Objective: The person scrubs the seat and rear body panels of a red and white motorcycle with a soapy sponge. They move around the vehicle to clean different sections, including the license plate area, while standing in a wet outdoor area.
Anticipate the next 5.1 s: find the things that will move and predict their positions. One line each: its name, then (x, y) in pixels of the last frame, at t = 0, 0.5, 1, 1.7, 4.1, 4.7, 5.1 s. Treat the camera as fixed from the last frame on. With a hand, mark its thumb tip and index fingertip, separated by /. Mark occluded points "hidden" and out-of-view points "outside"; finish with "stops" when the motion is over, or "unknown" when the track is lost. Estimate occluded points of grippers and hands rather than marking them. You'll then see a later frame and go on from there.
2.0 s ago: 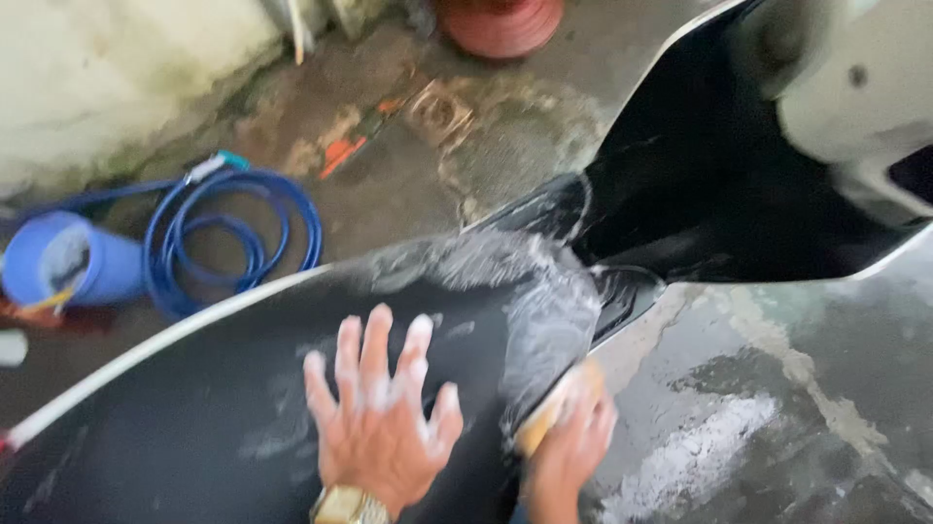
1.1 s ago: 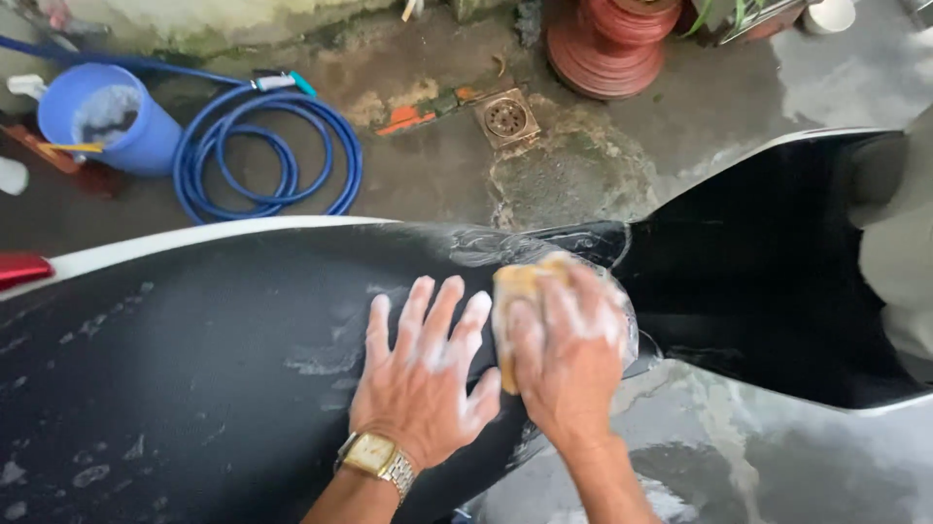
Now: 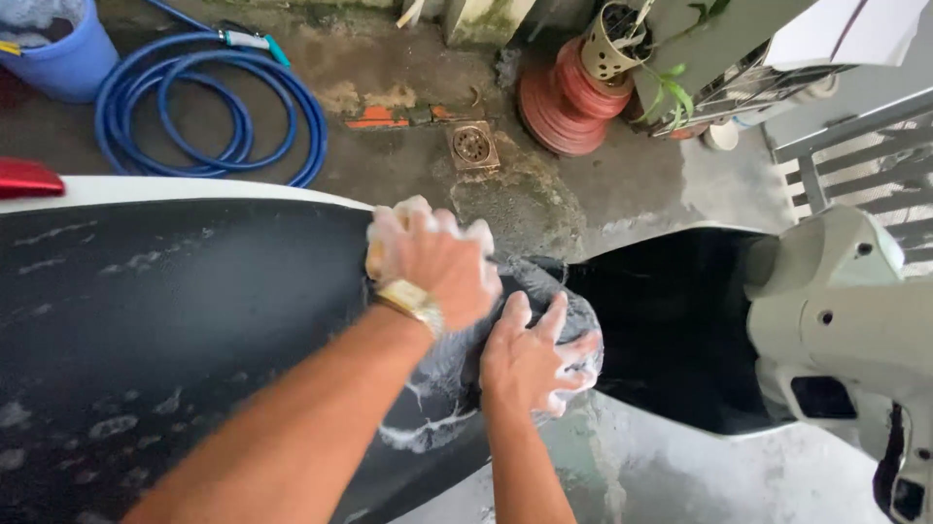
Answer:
yellow soapy sponge: (401, 247) (480, 246) (439, 236) (366, 218) (60, 223) outside outside
left hand: (492, 269)/(475, 236) (510, 251)/(491, 234) (389, 193)/(390, 192) (365, 222)/(356, 210) outside outside outside
right hand: (522, 298)/(560, 300) (531, 294)/(560, 290) (529, 293)/(562, 289) (530, 290)/(542, 282) (14, 196)/(34, 184) outside outside/(18, 190)

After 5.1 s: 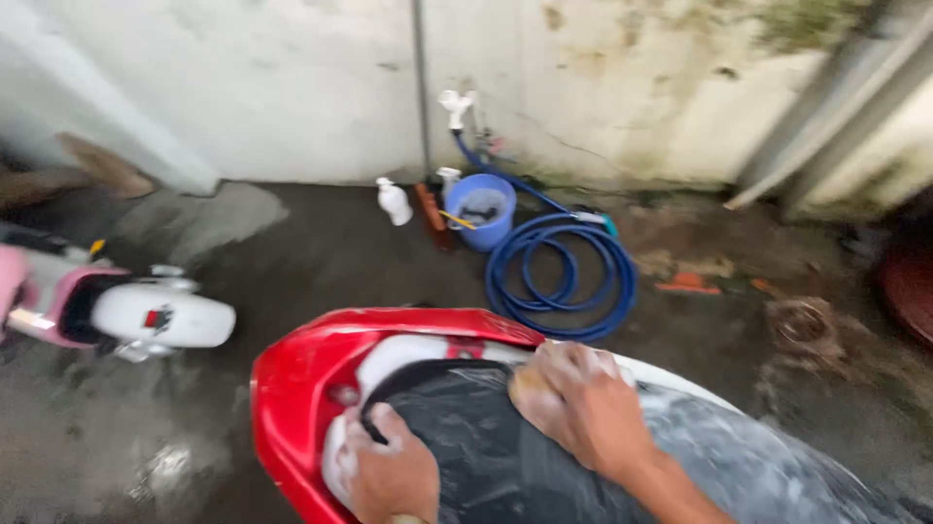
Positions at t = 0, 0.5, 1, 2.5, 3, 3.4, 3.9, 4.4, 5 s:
yellow soapy sponge: (534, 390) outside outside outside outside outside outside outside outside
left hand: (378, 410)/(356, 414) (485, 436)/(455, 391) outside outside outside outside outside outside outside
right hand: (537, 392)/(549, 368) outside outside outside outside outside outside outside outside

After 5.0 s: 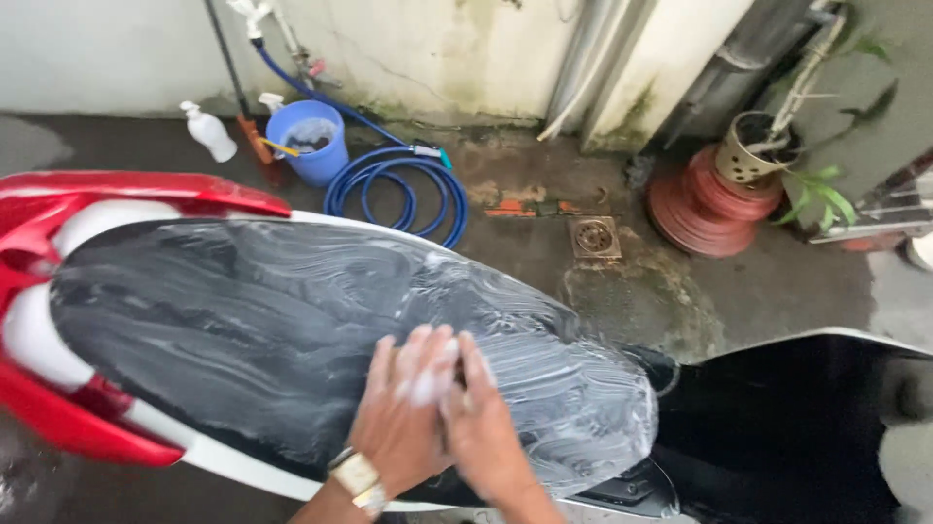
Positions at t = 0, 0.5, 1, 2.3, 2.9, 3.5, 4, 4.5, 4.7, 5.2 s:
yellow soapy sponge: (442, 341) (298, 341) (264, 386) (318, 465) (270, 462) (209, 388) outside outside outside outside
left hand: (467, 430)/(454, 345) (382, 361)/(352, 326) (316, 368)/(275, 366) (347, 429)/(263, 459) (302, 427)/(226, 464) (264, 366)/(242, 352) (34, 345)/outside outside outside outside
right hand: (449, 377)/(462, 335) (455, 406)/(525, 313) (459, 413)/(525, 310) (460, 409)/(528, 311) (466, 398)/(530, 305) (446, 389)/(474, 312) (189, 415)/(202, 271) (223, 411)/(209, 257) (232, 406)/(211, 255) (239, 408)/(221, 250)

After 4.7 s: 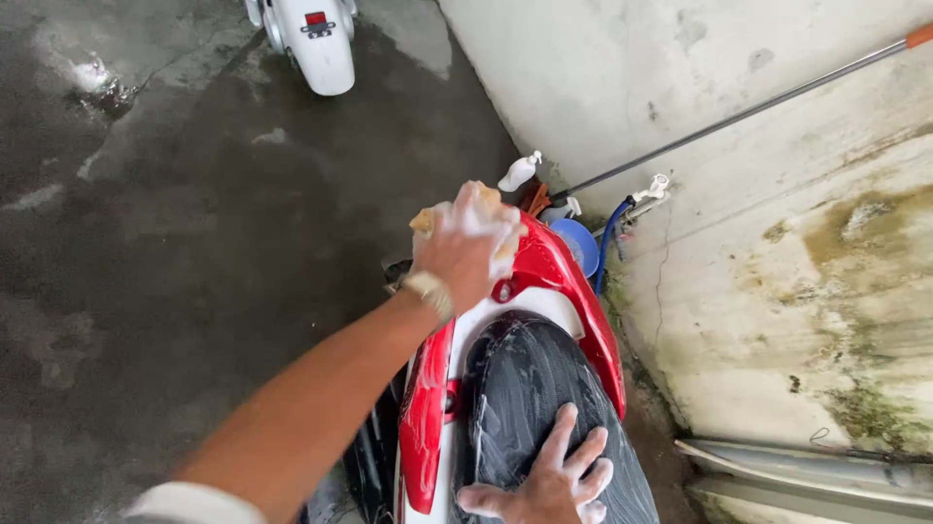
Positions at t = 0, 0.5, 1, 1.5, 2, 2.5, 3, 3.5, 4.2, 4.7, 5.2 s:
yellow soapy sponge: (464, 221) (482, 216) (475, 232) (469, 204) (499, 339) (520, 359) (490, 325) (554, 386) outside outside outside
left hand: (506, 273)/(510, 228) (507, 258)/(503, 218) (498, 250)/(481, 201) (505, 246)/(502, 214) (574, 379)/(572, 360) (516, 441)/(469, 391) (501, 432)/(471, 390) (500, 430)/(470, 387) (520, 437)/(499, 397) (524, 457)/(516, 417) (527, 500)/(510, 453)
right hand: (457, 501)/(577, 414) (450, 498)/(576, 408) (446, 496)/(575, 407) (449, 494)/(574, 401) (490, 478)/(600, 409) (518, 374)/(552, 342) (496, 339)/(514, 324) (569, 396)/(564, 373) outside outside outside

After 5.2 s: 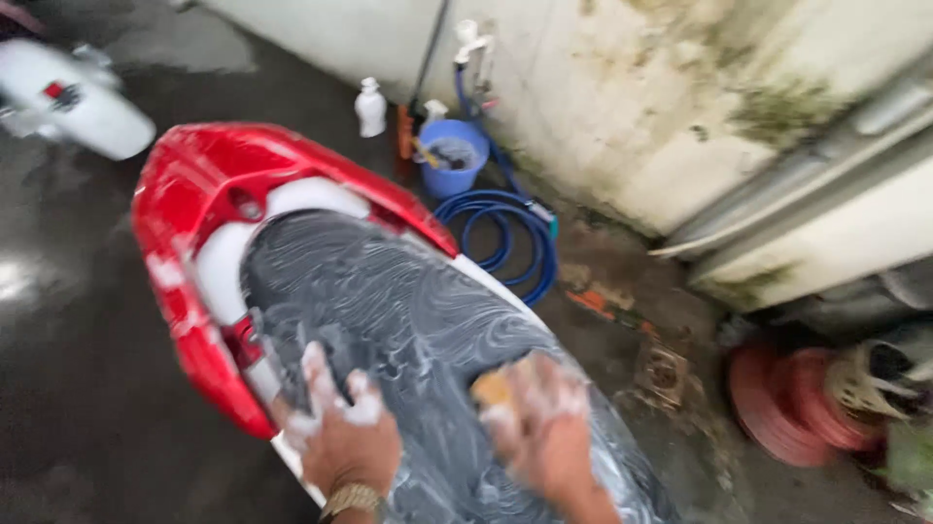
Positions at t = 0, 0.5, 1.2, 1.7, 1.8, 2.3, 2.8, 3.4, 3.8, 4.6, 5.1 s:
yellow soapy sponge: (500, 392) (318, 286) (489, 306) (577, 400) (553, 375) (566, 344) outside outside (666, 489) outside outside
left hand: (351, 377)/(306, 348) (357, 381)/(303, 355) (353, 383)/(299, 355) (481, 415)/(457, 343) (486, 413)/(471, 337) (484, 405)/(475, 336) (496, 431)/(515, 377) outside/(626, 523) outside outside outside
right hand: (495, 406)/(517, 364) (329, 299)/(328, 265) (474, 299)/(488, 281) (570, 383)/(592, 380) (555, 364)/(572, 364) (559, 337)/(573, 341) outside outside (669, 485)/(677, 499) outside outside

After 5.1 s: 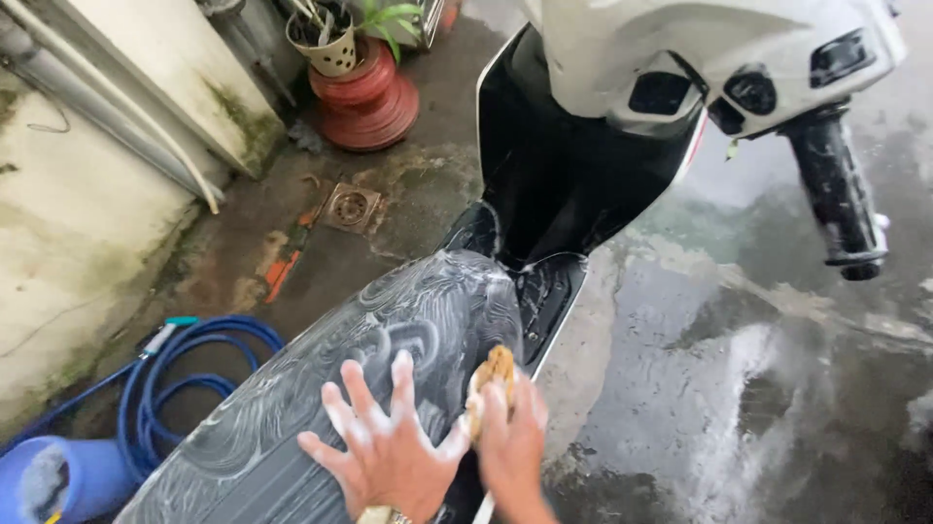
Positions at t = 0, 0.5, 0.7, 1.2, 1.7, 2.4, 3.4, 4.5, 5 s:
yellow soapy sponge: (490, 387) (469, 264) (458, 251) (506, 343) (505, 367) outside outside outside hidden
left hand: (474, 420)/(405, 363) (470, 421)/(404, 362) (470, 414)/(406, 360) (466, 406)/(415, 356) (458, 412)/(433, 364) outside outside outside outside
right hand: (501, 382)/(501, 366) (460, 256)/(469, 257) (438, 242)/(458, 243) (507, 333)/(511, 320) (506, 367)/(511, 357) outside outside outside outside

